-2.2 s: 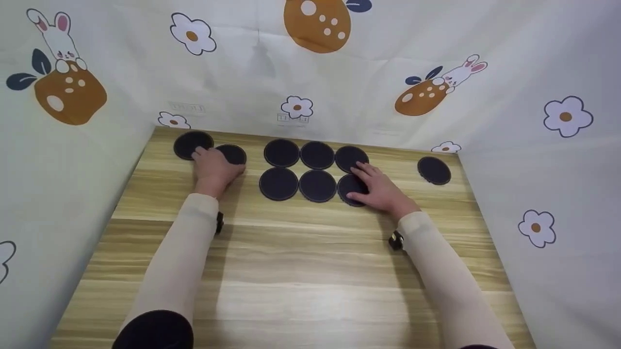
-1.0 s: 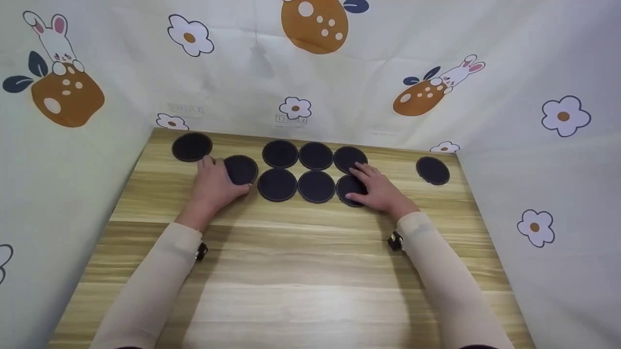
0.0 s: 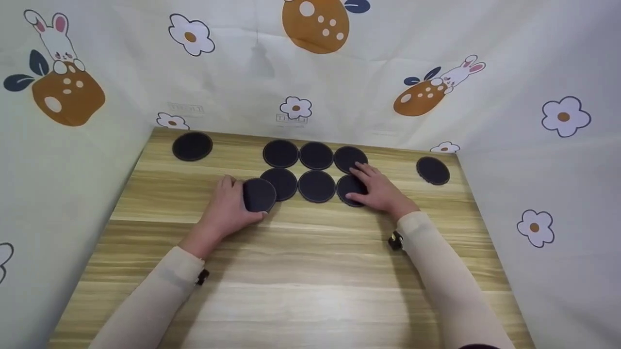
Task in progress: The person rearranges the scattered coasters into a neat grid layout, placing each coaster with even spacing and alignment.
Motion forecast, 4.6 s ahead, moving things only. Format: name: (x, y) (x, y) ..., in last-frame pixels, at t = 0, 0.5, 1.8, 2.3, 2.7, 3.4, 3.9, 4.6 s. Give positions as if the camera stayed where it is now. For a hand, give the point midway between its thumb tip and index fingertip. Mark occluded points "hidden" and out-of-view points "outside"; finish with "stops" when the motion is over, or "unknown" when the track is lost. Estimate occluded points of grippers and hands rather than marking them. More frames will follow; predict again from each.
round black coaster: (257, 195) (268, 207) (273, 217) stops
left hand: (250, 202) (260, 213) (266, 224) (266, 225) (267, 224) (248, 194) (198, 149) (187, 144)

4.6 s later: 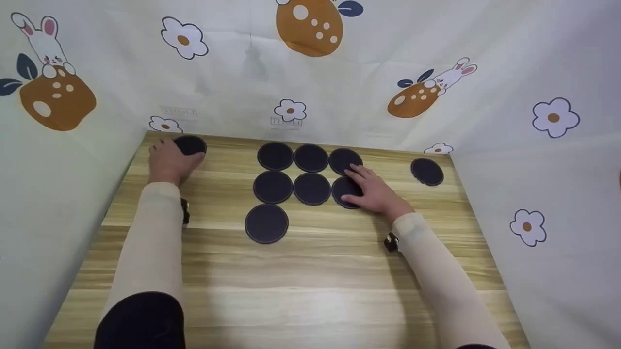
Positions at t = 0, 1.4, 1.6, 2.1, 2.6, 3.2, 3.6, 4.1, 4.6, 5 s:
round black coaster: (187, 148) (191, 152) (193, 150) (204, 149) (230, 158) (266, 173) (282, 181) (291, 188) (295, 193) (300, 199)
left hand: (180, 148) (185, 160) (187, 159) (199, 158) (223, 162) (260, 177) (276, 184) (285, 192) (290, 196) (295, 202)

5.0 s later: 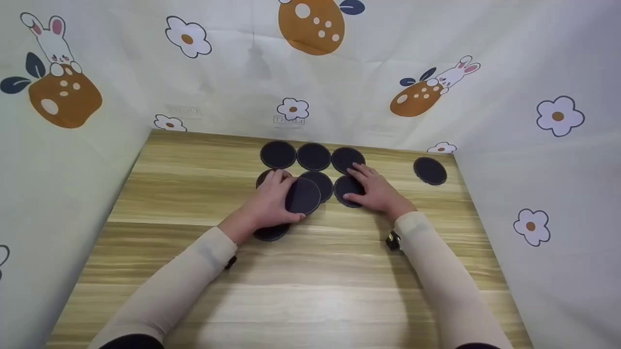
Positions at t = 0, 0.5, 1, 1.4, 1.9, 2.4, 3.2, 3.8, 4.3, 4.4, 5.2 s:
round black coaster: (302, 197) (312, 210) (317, 219) stops
left hand: (297, 200) (307, 213) (312, 222) (314, 223) (313, 224) (313, 225) (313, 225) (297, 216) (276, 205) (271, 204) (262, 206)

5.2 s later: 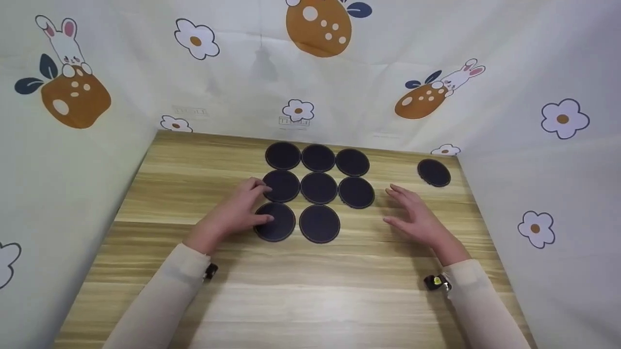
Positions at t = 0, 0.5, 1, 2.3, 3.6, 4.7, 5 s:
round black coaster: (434, 173) (434, 173) (434, 173) (434, 172) (431, 172) (412, 184) (404, 191)
left hand: (268, 206) (275, 205) (280, 210) stops
right hand: (382, 207) (378, 208) (381, 211) (431, 167) (427, 174) (407, 188) (399, 195)

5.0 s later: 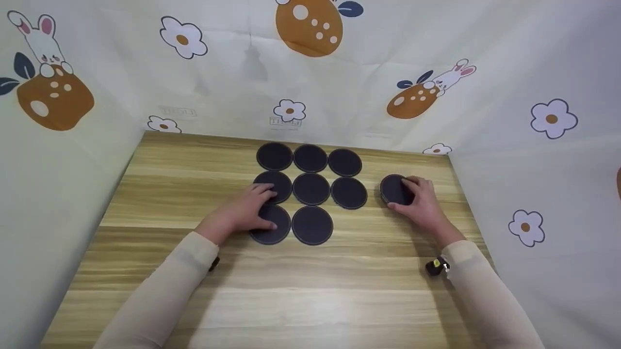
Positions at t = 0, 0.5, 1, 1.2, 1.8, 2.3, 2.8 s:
round black coaster: (397, 191) (382, 205) (372, 214) (366, 220) (356, 226) stops
right hand: (391, 195) (375, 211) (365, 219) (360, 224) (350, 231) (349, 234) (345, 234)

